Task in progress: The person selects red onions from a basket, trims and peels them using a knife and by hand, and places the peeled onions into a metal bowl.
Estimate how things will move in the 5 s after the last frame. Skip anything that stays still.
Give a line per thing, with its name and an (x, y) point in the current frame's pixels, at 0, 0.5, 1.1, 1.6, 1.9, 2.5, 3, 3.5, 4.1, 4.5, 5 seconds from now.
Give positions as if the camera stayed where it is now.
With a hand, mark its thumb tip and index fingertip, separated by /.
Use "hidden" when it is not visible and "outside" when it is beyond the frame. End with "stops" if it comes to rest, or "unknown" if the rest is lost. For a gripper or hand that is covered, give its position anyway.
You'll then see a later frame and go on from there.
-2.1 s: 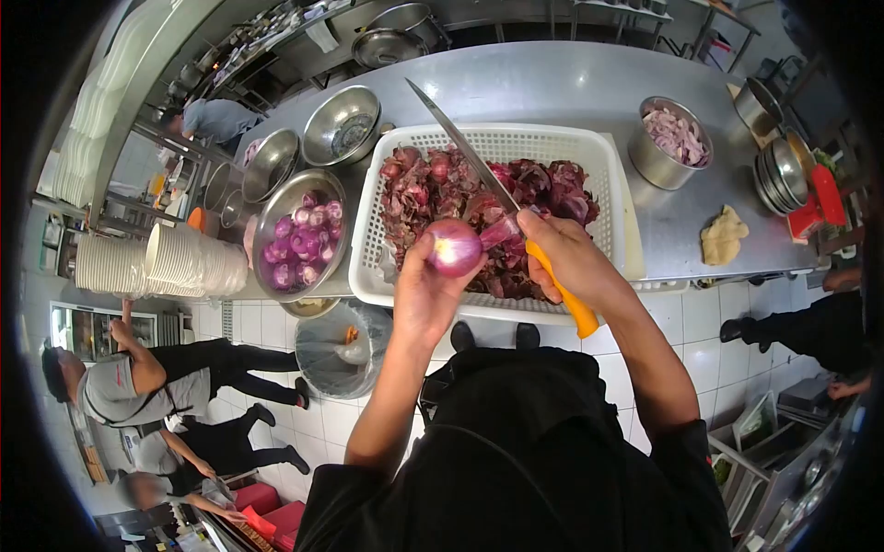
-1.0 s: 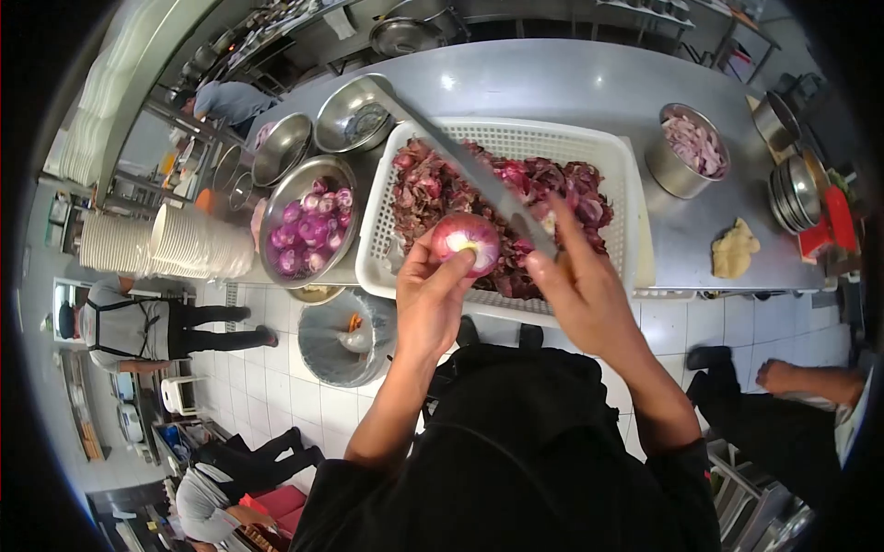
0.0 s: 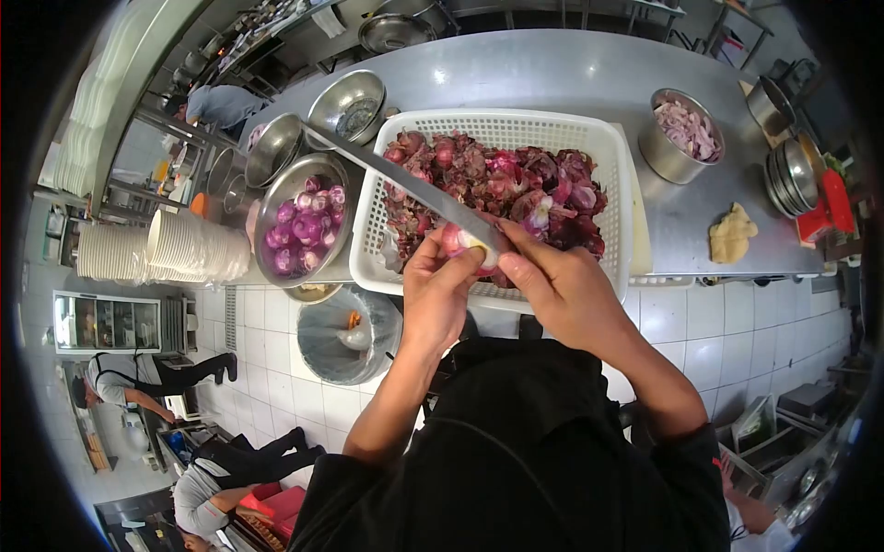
knife with orange handle: (453, 211) (520, 186) (442, 234) (455, 209) (495, 189) (519, 182) (442, 226) (438, 222) (481, 187) (498, 184) (508, 172)
red onion: (470, 243) (454, 239) (470, 234) (475, 250) (476, 254) (454, 250) (468, 244) (475, 249) (467, 246) (467, 242) (479, 268)
left hand: (474, 257)/(465, 224) (443, 249)/(449, 214) (463, 255)/(470, 231) (469, 259)/(474, 219) (458, 260)/(477, 223) (428, 237)/(460, 226) (433, 233)/(468, 215) (453, 244)/(479, 221) (443, 233)/(473, 221) (436, 224)/(468, 218) (462, 242)/(494, 243)
right hand: (509, 260)/(506, 228) (538, 209)/(537, 205) (503, 286)/(513, 223) (518, 260)/(521, 234) (531, 223)/(523, 218) (547, 215)/(541, 197) (503, 283)/(517, 227) (495, 274)/(505, 226) (523, 231)/(519, 210) (518, 233)/(528, 190) (513, 238)/(522, 162)

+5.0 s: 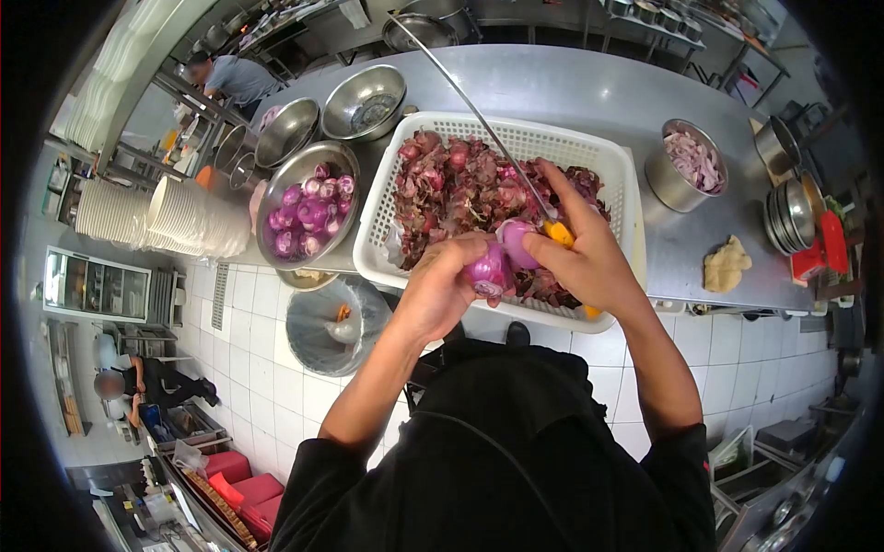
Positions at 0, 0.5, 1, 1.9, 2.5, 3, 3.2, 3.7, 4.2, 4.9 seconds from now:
knife with orange handle: (525, 179) (548, 164) (553, 161) (542, 152) (506, 162) (447, 200) (451, 189) (447, 241) (450, 252) (492, 195)
red onion: (486, 268) (465, 252) (404, 225) (423, 230) (432, 213) (456, 232) (456, 225) (494, 229) (497, 241) (485, 251)
small red onion bulb: (519, 243) (538, 228) (544, 236) (539, 240) (501, 243) (468, 259) (458, 257) (464, 286) hidden hidden
left hand: (473, 240)/(503, 245) (462, 232)/(481, 227) (402, 234)/(398, 195) (425, 228)/(413, 200) (405, 207)/(436, 197) (437, 213)/(468, 206) (439, 206)/(460, 202) (480, 251)/(481, 226) (492, 271)/(493, 230) (487, 282)/(481, 225)
right hand: (523, 242)/(538, 172) (548, 229)/(551, 173) (555, 244)/(570, 177) (547, 245)/(559, 175) (507, 248)/(542, 178) (467, 279)/(516, 191) (479, 268)/(529, 183) (516, 294)/(524, 204) (523, 300)/(522, 227) (541, 245)/(526, 221)

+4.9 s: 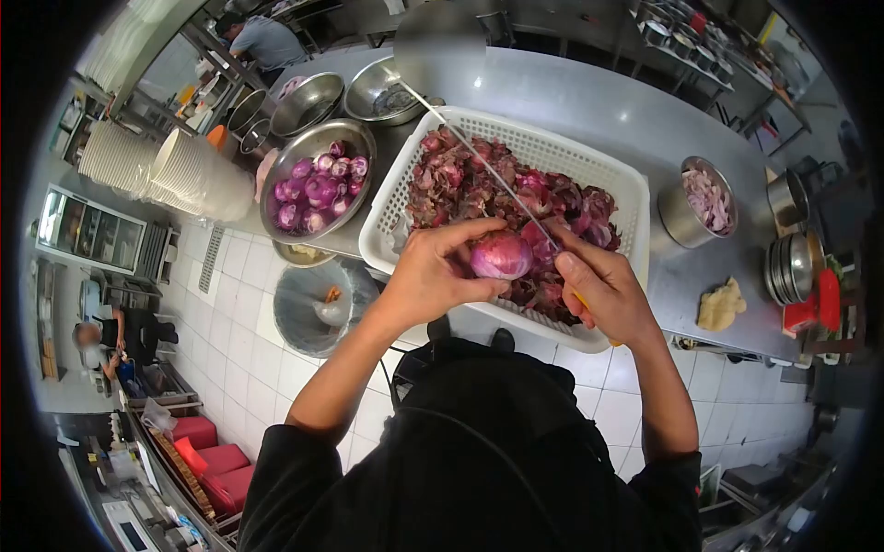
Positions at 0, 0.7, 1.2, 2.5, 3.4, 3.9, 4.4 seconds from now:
knife with orange handle: (517, 201) (472, 230) (461, 254) (519, 198) (526, 196) (500, 198) (505, 204)
red onion: (500, 257) (467, 253) (507, 255) (407, 224) (431, 220) (469, 231) (451, 231)
small red onion bulb: hidden hidden hidden hidden (405, 256) (434, 266) hidden
left hand: (497, 288)/(499, 230) (492, 274)/(488, 228) (497, 285)/(499, 245) (418, 253)/(395, 198) (448, 245)/(414, 192) (470, 256)/(458, 209) (460, 259)/(434, 213)
right hand: (559, 260)/(544, 233) (534, 291)/(549, 210) (528, 309)/(531, 242) (546, 241)/(543, 217) (553, 215)/(543, 280) (533, 237)/(507, 266) (531, 232)/(515, 271)

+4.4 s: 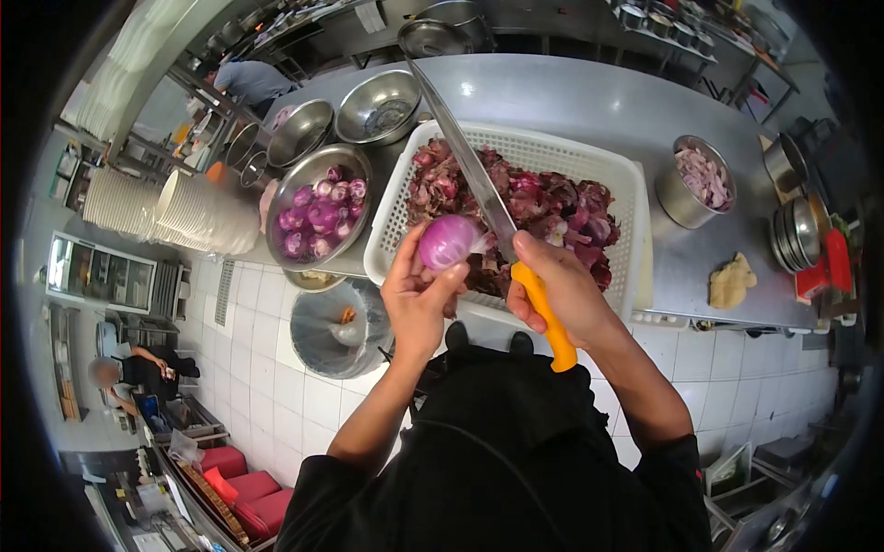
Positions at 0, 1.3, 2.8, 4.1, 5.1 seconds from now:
knife with orange handle: (495, 211) (465, 231) (511, 246) (508, 218) (498, 224)
red onion: (447, 243) (436, 247) (494, 272) hidden hidden
small red onion bulb: hidden (435, 304) hidden (377, 219) (482, 256)
left hand: (460, 269)/(430, 227) (434, 255)/(450, 243) (504, 290)/(492, 254) (369, 207)/(367, 179) (487, 251)/(475, 222)
right hand: (522, 236)/(512, 275) (526, 295)/(532, 235) (543, 271)/(525, 290) (538, 259)/(527, 243) (538, 273)/(515, 243)

